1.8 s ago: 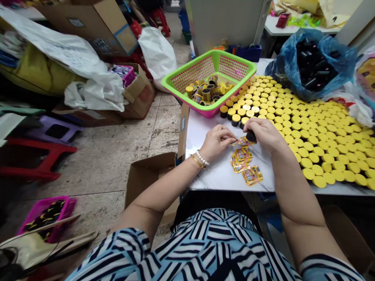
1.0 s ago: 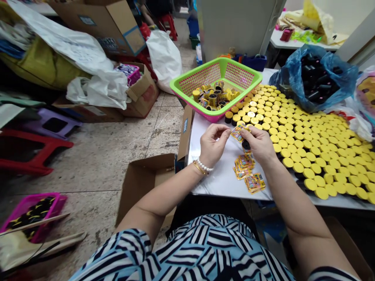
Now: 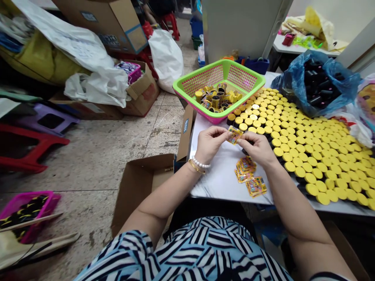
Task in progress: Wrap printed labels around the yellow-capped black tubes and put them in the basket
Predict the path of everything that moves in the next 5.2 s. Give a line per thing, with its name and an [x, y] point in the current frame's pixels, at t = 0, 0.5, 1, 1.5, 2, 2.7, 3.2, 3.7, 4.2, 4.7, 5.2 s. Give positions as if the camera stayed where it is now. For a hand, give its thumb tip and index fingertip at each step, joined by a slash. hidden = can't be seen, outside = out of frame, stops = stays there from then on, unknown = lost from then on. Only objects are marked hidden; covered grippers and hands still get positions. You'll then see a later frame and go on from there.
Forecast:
yellow-capped black tube: [246, 146] [248, 142] [250, 133] [243, 131] [245, 131] [233, 135] [232, 138] [232, 145] [233, 141] [232, 145] [223, 103]
yellow printed label sleeve: [235, 136] [239, 139] [229, 134] [231, 132] [235, 132] [230, 134] [230, 138] [230, 145] [231, 140] [230, 143] [225, 101]
left hand: [234, 134]/[230, 135] [236, 139]/[234, 137] [233, 133]/[230, 134] [231, 133]/[229, 132] [232, 131]/[231, 131] [235, 136]/[233, 131] [236, 135]/[234, 133] [234, 130]/[231, 140] [233, 127]/[233, 143] [234, 129]/[234, 145] [237, 108]/[231, 93]
right hand: [236, 139]/[240, 145] [233, 141]/[237, 145] [249, 134]/[249, 126] [241, 135]/[244, 127] [241, 135]/[246, 128] [238, 141]/[239, 131] [238, 135]/[238, 138] [236, 145]/[237, 140] [238, 143]/[240, 139] [234, 148]/[234, 137] [256, 130]/[257, 130]

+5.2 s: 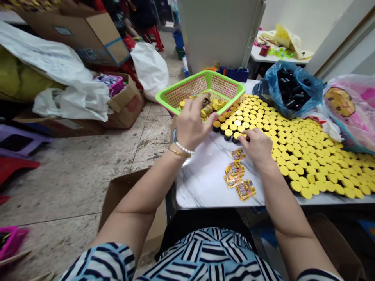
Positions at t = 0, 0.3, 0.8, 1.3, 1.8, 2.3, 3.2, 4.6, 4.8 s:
yellow printed label sleeve: [238, 155] [238, 155] [238, 156] [223, 147] [222, 143] [224, 140] [221, 141] stops
yellow-capped black tube: hidden hidden hidden hidden hidden hidden [225, 133] [235, 140] [234, 131]
left hand: [219, 116]/[212, 102] [235, 147]/[236, 142] [240, 154]/[236, 149] [227, 147]/[221, 149] [229, 145]/[218, 140] [223, 142]/[216, 135] [216, 141]/[217, 142] [215, 141]/[215, 143] [213, 139]/[215, 139]
right hand: [240, 135]/[242, 134] [240, 136]/[239, 132] [240, 133]/[238, 129] [238, 134]/[236, 136] [225, 143]/[223, 142] [227, 139]/[229, 141] [224, 140]/[225, 144] [234, 139]/[237, 135] [236, 134]/[237, 127]

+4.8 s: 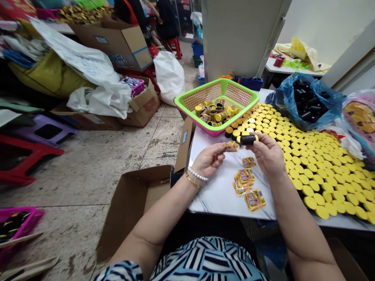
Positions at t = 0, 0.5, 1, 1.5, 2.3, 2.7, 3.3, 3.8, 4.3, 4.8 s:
yellow printed label sleeve: [232, 146] [230, 147] [229, 149] [230, 149] [231, 149] [226, 149] [232, 149] [231, 155] [228, 149] hidden
yellow-capped black tube: [248, 140] [241, 146] [239, 149] [239, 149] [235, 149] [229, 149] [233, 149] [233, 155] [230, 148] hidden
left hand: [227, 145]/[228, 146] [227, 145]/[227, 145] [227, 146]/[227, 146] [229, 148]/[228, 147] [232, 151]/[232, 142] [232, 149]/[232, 146] [232, 148]/[231, 143] [233, 147]/[231, 152] [229, 138]/[227, 143] [242, 160]/[241, 160]
right hand: [250, 143]/[251, 135] [246, 146]/[245, 141] [242, 147]/[245, 147] [242, 147]/[246, 146] [237, 155]/[240, 143] [235, 156]/[232, 144] [235, 155]/[238, 144] [236, 156]/[233, 148] [254, 140]/[253, 136] [255, 142]/[254, 144]

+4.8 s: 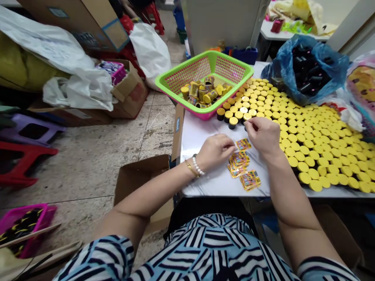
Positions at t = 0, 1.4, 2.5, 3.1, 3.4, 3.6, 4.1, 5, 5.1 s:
yellow printed label sleeve: [243, 144] [229, 131] [228, 132] [225, 132] [221, 131] [217, 129] [219, 129] [218, 131] [221, 127]
yellow-capped black tube: hidden hidden hidden hidden [251, 124] [248, 125] [238, 123] [229, 129] [232, 126]
left hand: [235, 142]/[234, 143] [227, 133]/[226, 130] [221, 130]/[222, 131] [225, 134]/[223, 131] [221, 130]/[218, 131] [217, 129]/[216, 128] [216, 128]/[214, 127] [216, 126]/[218, 129] [215, 125]/[216, 125]
right hand: [248, 122]/[247, 124] [229, 132]/[231, 129] [230, 128]/[233, 132] [224, 133]/[228, 138] [239, 124]/[244, 126] [245, 128]/[250, 125] [241, 126]/[243, 120] [230, 131]/[235, 124] [233, 129]/[239, 122]

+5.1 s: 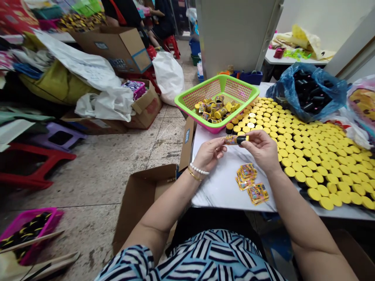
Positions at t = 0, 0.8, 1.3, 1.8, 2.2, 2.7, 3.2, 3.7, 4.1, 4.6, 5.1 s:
yellow printed label sleeve: [231, 140] [225, 144] [227, 146] [224, 145] [226, 148] [228, 151] [230, 149] [229, 152] [231, 151] [229, 149] [228, 148]
yellow-capped black tube: [241, 140] [231, 145] [230, 146] [227, 146] [229, 149] [231, 153] [232, 150] [231, 154] [233, 153] [230, 149] [230, 148]
left hand: [226, 138]/[226, 138] [230, 145]/[231, 138] [233, 150]/[231, 141] [227, 142]/[228, 144] [228, 142]/[228, 148] [227, 137]/[229, 151] [228, 137]/[229, 151] [228, 136]/[229, 153] [228, 137]/[225, 156] [231, 142]/[230, 147] [230, 143]/[229, 143]
right hand: [242, 143]/[247, 136] [235, 151]/[235, 141] [232, 149]/[234, 145] [233, 154]/[234, 145] [233, 154]/[231, 142] [235, 151]/[234, 146] [236, 150]/[237, 146] [234, 154]/[234, 148] [237, 151]/[237, 149] [231, 153]/[230, 143] [229, 153]/[231, 143]

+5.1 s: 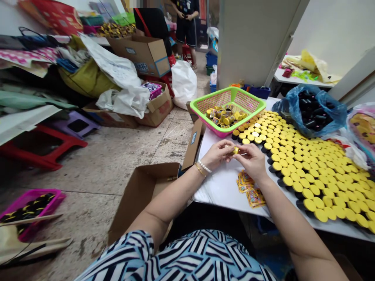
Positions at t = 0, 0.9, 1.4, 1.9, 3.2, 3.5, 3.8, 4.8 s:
yellow printed label sleeve: [234, 151] [235, 155] [228, 134] [223, 124] hidden hidden hidden hidden
yellow-capped black tube: [236, 151] [237, 155] [230, 136] [225, 125] hidden hidden hidden hidden
bunch of yellow-capped black tubes: [319, 205] [319, 205] [319, 205] [319, 205] [298, 190] [292, 186] [285, 179] [279, 174]
left hand: [236, 146]/[234, 147] [236, 144]/[239, 154] [234, 135]/[229, 133] [231, 128]/[225, 120] [277, 187]/[284, 171] [276, 185]/[284, 175] [272, 182]/[276, 170] [249, 177]/[249, 177]
right hand: [234, 155]/[237, 147] [238, 155]/[236, 149] [244, 163]/[241, 158] [317, 217]/[324, 212] [288, 194]/[314, 190] [282, 188]/[303, 184] [276, 183]/[293, 178] [271, 209]/[272, 202]

